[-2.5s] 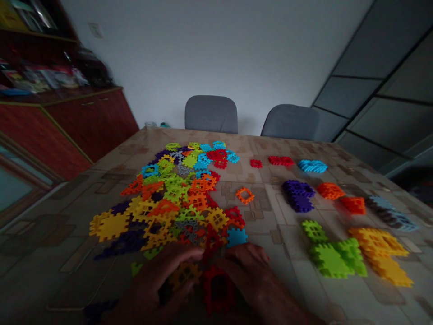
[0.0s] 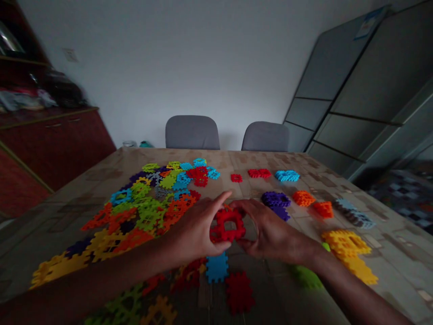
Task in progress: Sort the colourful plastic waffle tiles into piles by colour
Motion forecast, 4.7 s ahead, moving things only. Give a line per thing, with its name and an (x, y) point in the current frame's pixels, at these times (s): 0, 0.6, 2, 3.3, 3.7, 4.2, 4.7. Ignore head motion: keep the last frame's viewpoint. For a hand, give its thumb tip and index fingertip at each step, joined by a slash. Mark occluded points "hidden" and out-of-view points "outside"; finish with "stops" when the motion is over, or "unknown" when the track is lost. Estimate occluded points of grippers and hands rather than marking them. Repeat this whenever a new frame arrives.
stack of red frame tiles: (229, 225) (253, 170) hidden (264, 170) stops
left hand: (223, 240)/(230, 193) (252, 175)/(253, 158) (257, 167)/(256, 160) (189, 186)/(188, 180) (157, 260)/(172, 248) (111, 286)/(128, 268) (126, 317)/(151, 291)
right hand: (241, 242)/(228, 220) (257, 179)/(248, 167) unknown

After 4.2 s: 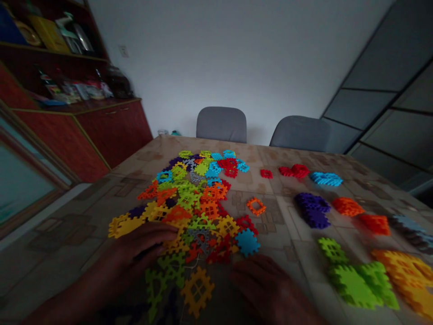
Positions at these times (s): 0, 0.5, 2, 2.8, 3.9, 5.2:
yellow four-pane window tile: (198, 291) (198, 291) (198, 291) (202, 290) (212, 300) (212, 300)
left hand: (164, 247)/(176, 237) (179, 275)/(196, 260) (191, 239)/(204, 237) (180, 318)/(196, 285) (162, 234)/(179, 220) (168, 232)/(189, 221)
right hand: (235, 286)/(229, 278) (248, 269)/(234, 261) (264, 250)/(248, 239) (224, 293)/(216, 285) (232, 275)/(226, 272) (288, 290)/(262, 257)

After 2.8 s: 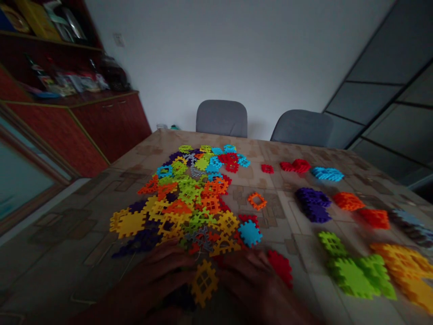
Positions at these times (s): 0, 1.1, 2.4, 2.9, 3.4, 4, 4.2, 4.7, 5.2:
solid red square tile: (280, 267) (280, 267) (273, 273) (267, 244) stops
yellow four-pane window tile: (204, 283) (215, 294) (215, 294) (215, 294) (215, 294) (216, 292) (217, 292) (217, 298) (211, 296)
left hand: (183, 310)/(198, 277) (163, 228)/(180, 215) (170, 227)/(190, 215) (170, 225)/(188, 215) (174, 223)/(193, 219) outside/(248, 246) (227, 321)/(236, 254) (217, 309)/(226, 274) (179, 241)/(191, 231)
right hand: (226, 285)/(218, 278) (234, 268)/(227, 265) (288, 281)/(263, 250) (265, 269)/(254, 261) (256, 279)/(247, 279) (261, 271)/(250, 260) (246, 314)/(233, 266) (238, 307)/(226, 269) (234, 304)/(228, 266)

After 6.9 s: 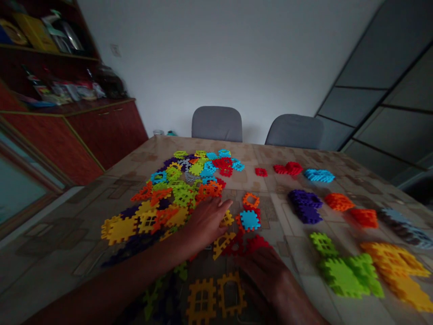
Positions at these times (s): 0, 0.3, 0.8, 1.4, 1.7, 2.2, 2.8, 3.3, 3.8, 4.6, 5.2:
yellow four-pane window tile: (226, 218) (227, 217) (202, 299) stops
yellow arch tile: hidden hidden hidden hidden hidden hidden (216, 220) (220, 222) (238, 248) (231, 293) (230, 295)
left hand: (223, 225)/(231, 203) (222, 223)/(231, 202) (180, 314)/(213, 277) (199, 294)/(208, 261) (181, 236)/(191, 224) (136, 206)/(145, 198) (124, 232)/(133, 214) (125, 229)/(132, 211) (175, 293)/(190, 255) (161, 249)/(172, 232) (111, 232)/(120, 215)
right hand: (244, 278)/(230, 262) (239, 278)/(229, 267) (239, 282)/(228, 277) (240, 280)/(226, 270) (238, 256)/(223, 237) (215, 230)/(211, 206) (213, 233)/(211, 203) (215, 230)/(212, 204) (248, 263)/(232, 219) (236, 301)/(215, 264) (240, 294)/(221, 269)

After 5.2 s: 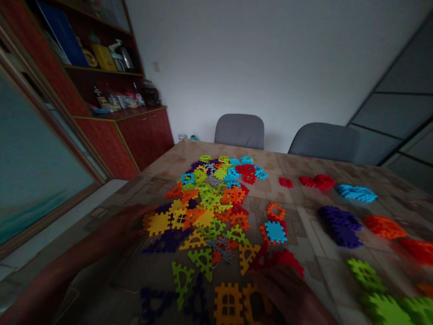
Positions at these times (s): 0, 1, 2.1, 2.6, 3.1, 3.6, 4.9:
yellow four-pane window tile: (179, 218) (184, 231) (194, 248) (204, 261) (229, 305) (231, 309) (228, 304)
solid yellow square tile: (159, 223) hidden hidden (183, 227) stops
left hand: (151, 223)/(157, 209) (172, 228)/(186, 213) (181, 250)/(204, 237) (195, 270)/(216, 236) outside/(246, 270) outside/(248, 276) (179, 224)/(183, 209)
right hand: (266, 308)/(247, 276) (264, 297)/(250, 278) (267, 299)/(251, 284) (269, 297)/(254, 280) (270, 291)/(253, 278) (259, 266)/(252, 271) (218, 212)/(209, 214)

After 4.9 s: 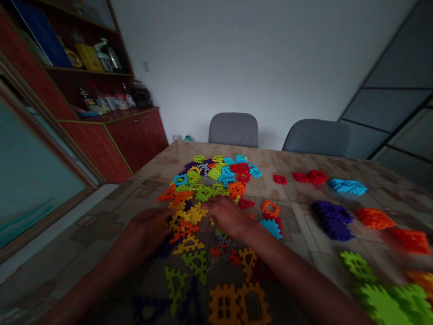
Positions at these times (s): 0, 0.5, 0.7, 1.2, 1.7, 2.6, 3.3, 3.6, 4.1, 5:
yellow four-pane window tile: (177, 218) (179, 219) (184, 215) (201, 220) (194, 224) (177, 231) (226, 299) (230, 308) (226, 304) (225, 307)
left hand: (172, 227)/(176, 212) (173, 225)/(180, 211) (173, 222)/(179, 204) (177, 227)/(186, 220) (199, 230)/(216, 220) (161, 220)/(188, 207) (207, 306)/(227, 278) (218, 324)/(240, 291) (222, 311)/(228, 274) (223, 317)/(234, 274)
right hand: (212, 213)/(202, 215) (184, 221)/(186, 214) (190, 215)/(191, 214) (203, 208)/(194, 215) (234, 210)/(226, 215) (240, 204)/(225, 203) (276, 306)/(254, 302) (279, 309)/(256, 305) (267, 306)/(250, 294) outside/(242, 273)

